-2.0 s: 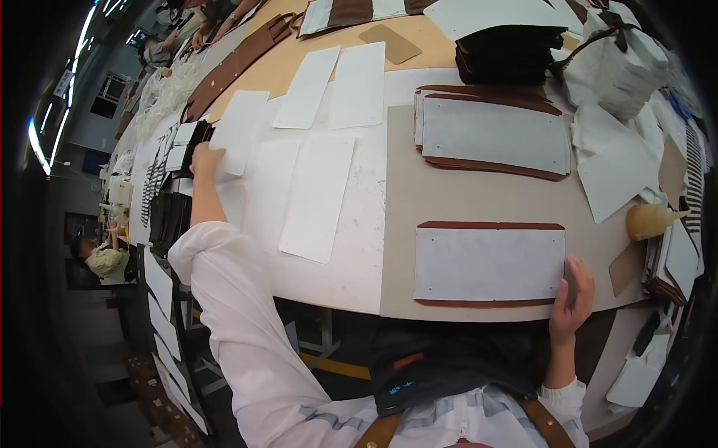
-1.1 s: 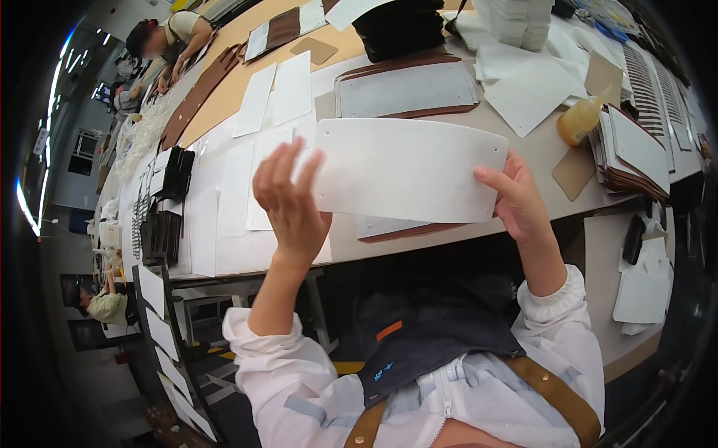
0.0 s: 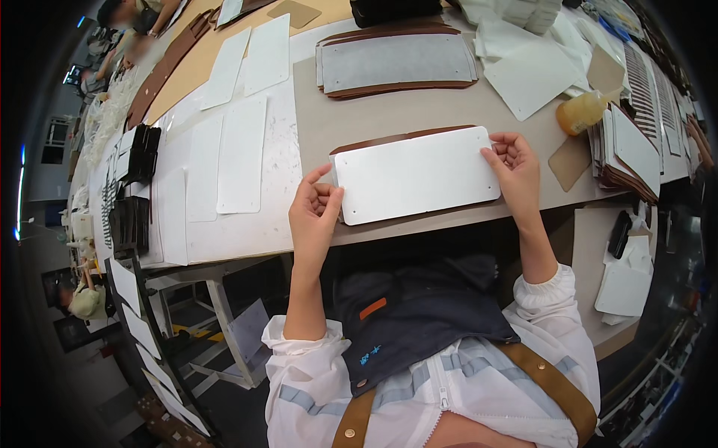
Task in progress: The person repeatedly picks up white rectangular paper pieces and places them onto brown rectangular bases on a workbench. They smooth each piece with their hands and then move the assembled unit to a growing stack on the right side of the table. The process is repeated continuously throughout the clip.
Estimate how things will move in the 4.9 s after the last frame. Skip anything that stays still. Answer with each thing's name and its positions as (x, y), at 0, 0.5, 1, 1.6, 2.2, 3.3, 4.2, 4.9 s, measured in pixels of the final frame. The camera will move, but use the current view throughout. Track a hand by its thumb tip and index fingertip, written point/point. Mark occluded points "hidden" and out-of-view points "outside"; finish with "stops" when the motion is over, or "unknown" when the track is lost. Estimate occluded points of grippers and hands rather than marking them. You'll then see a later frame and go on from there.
left hand: (340, 190)/(331, 169) (341, 196)/(342, 183) (341, 196)/(343, 183) (343, 196)/(344, 183) (341, 196)/(344, 182) (338, 196)/(340, 185) (340, 202)/(339, 181) (346, 208)/(346, 180)
right hand: (483, 151)/(490, 138) (482, 155)/(488, 144) (482, 155)/(488, 145) (484, 155)/(489, 144) (481, 160)/(483, 146) (478, 160)/(482, 151) (482, 168)/(482, 152) (480, 176)/(482, 150)

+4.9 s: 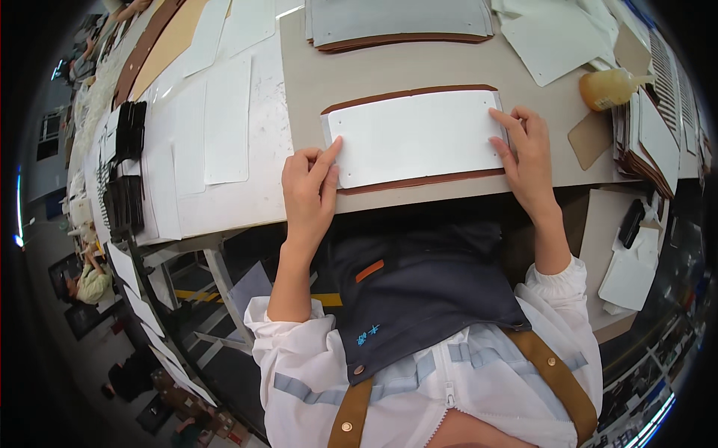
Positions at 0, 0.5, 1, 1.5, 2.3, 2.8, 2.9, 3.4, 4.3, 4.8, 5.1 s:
white rectangular paper piece: (415, 138) (417, 136) (417, 136) (417, 136) (431, 133) (419, 139) (409, 143) (417, 136) (460, 101) (691, 121) (647, 133)
brown base with grey lining: (415, 138) (415, 138) (415, 138) (415, 138) (431, 133) (419, 139) (409, 143) (417, 136) (459, 101) (690, 120) (645, 133)
yellow glue bottle: (608, 88) (608, 88) (608, 88) (608, 88) (608, 88) (601, 84) (605, 78) (595, 1) (629, 12) stops
left hand: (341, 170)/(341, 141) (355, 161)/(363, 124) (329, 198)/(327, 172) (338, 181)/(338, 148) (398, 140)/(376, 89) (377, 113)/(370, 101) (369, 120)/(363, 109) (366, 121)/(360, 112) (381, 101)/(380, 91) (394, 100)/(391, 79) (378, 133)/(380, 121)
right hand: (492, 140)/(496, 112) (475, 141)/(481, 102) (387, 179)/(375, 128) (385, 168)/(375, 124) (512, 118)/(524, 87) (599, 82)/(630, 74) (600, 72)/(632, 65) outside (584, 9)/outside unknown

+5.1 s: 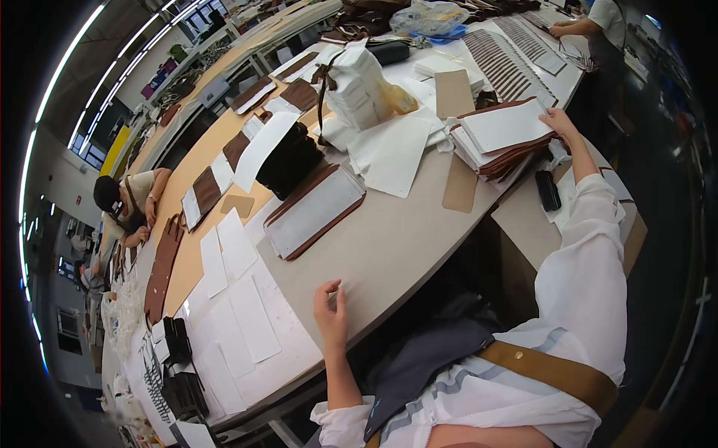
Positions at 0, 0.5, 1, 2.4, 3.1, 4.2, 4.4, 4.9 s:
yellow glue bottle: (401, 101) (401, 101) (400, 86) (627, 239) stops
white rectangular paper piece: (213, 262) (213, 262) (213, 262) (213, 262) (213, 262) (224, 255) (209, 268) (262, 235)
brown base with grey lining: (315, 213) (315, 213) (315, 213) (315, 213) (310, 213) (370, 282) (362, 287) (365, 286)
left hand: (341, 292)/(338, 285) (345, 298)/(344, 292) (344, 298)/(344, 294) (347, 296)/(345, 296) (349, 293)/(349, 298) (228, 279)/(216, 286) (204, 286)/(195, 287) (229, 295)/(225, 297)
right hand: (536, 113)/(537, 115) (437, 93)/(440, 76) (403, 93)/(409, 71) (568, 152)/(582, 140) (343, 210)/(339, 208) (411, 283)/(407, 281) (403, 285)/(398, 281) (354, 181)/(329, 228)

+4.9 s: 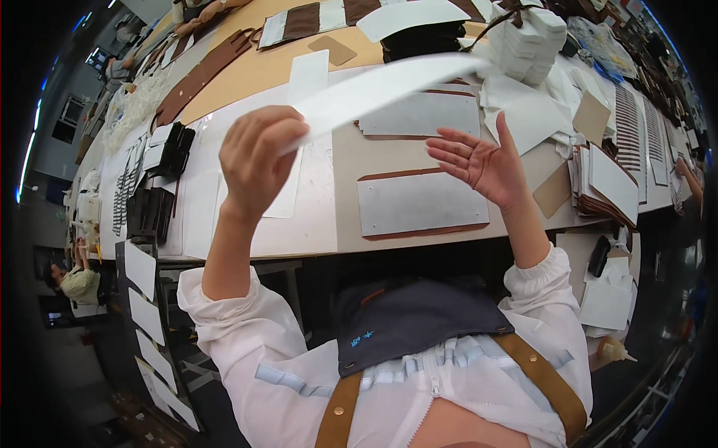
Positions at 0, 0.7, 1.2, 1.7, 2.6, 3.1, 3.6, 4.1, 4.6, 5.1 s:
white rectangular paper piece: (376, 90) (430, 179) (421, 207) stops
left hand: (297, 129)/(296, 128) (355, 184)/(357, 183) (359, 217)/(351, 194) (362, 217)/(363, 204) stops
right hand: (498, 114)/(441, 133) (487, 182)/(482, 159) (476, 197)/(480, 181) (474, 197)/(478, 179) (475, 196)/(478, 179) (475, 196)/(479, 180) (472, 197)/(475, 183) stops

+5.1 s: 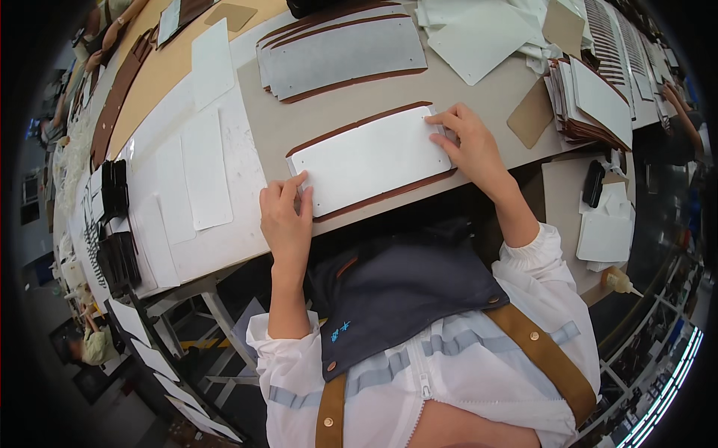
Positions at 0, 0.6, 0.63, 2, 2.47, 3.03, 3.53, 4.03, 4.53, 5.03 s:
white rectangular paper piece: (371, 160) (369, 160) (369, 160) (369, 157) (474, 82) (587, 97) (599, 102) stops
brown base with grey lining: (370, 160) (370, 160) (370, 160) (370, 157) (475, 83) (587, 98) (598, 103) stops
white rectangular paper piece: (212, 64) (212, 64) (212, 64) (212, 64) (212, 64) (212, 64) (212, 64) (212, 64) (219, 60) (199, 74)
brown base with grey lining: (348, 57) (348, 57) (348, 57) (348, 57) (348, 57) (348, 57) (347, 58) (361, 137) (383, 147) (381, 148)
left hand: (308, 191)/(304, 175) (284, 190)/(288, 170) (289, 188)/(293, 165) (326, 142)/(312, 132) (308, 134)/(304, 129) (333, 104)/(330, 75) (368, 122)/(340, 83) (353, 190)/(330, 150) (218, 85)/(198, 96) (192, 81)/(191, 76)
right hand: (436, 139)/(433, 123) (439, 138)/(434, 116) (429, 140)/(424, 117) (470, 131)/(462, 115) (564, 97)/(559, 88) (619, 98)/(638, 101) (460, 91)/(468, 71) (413, 166)/(408, 133) (431, 186)/(430, 154) (381, 166)/(373, 133)

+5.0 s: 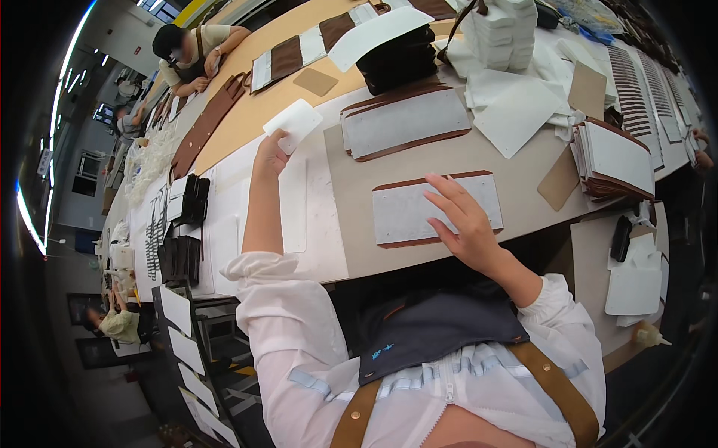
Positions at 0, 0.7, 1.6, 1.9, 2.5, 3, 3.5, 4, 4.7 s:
white rectangular paper piece: (294, 124) (405, 149) (440, 208) stops
left hand: (290, 129)/(288, 125) (330, 186)/(305, 171) (379, 216)/(376, 199) (380, 216)/(382, 207) stops
right hand: (435, 220)/(430, 193) (471, 145)/(473, 129) (493, 199)/(501, 187) (492, 198)/(497, 186) (492, 199)/(494, 186) (493, 199)/(495, 185) (491, 201)/(493, 187) stops

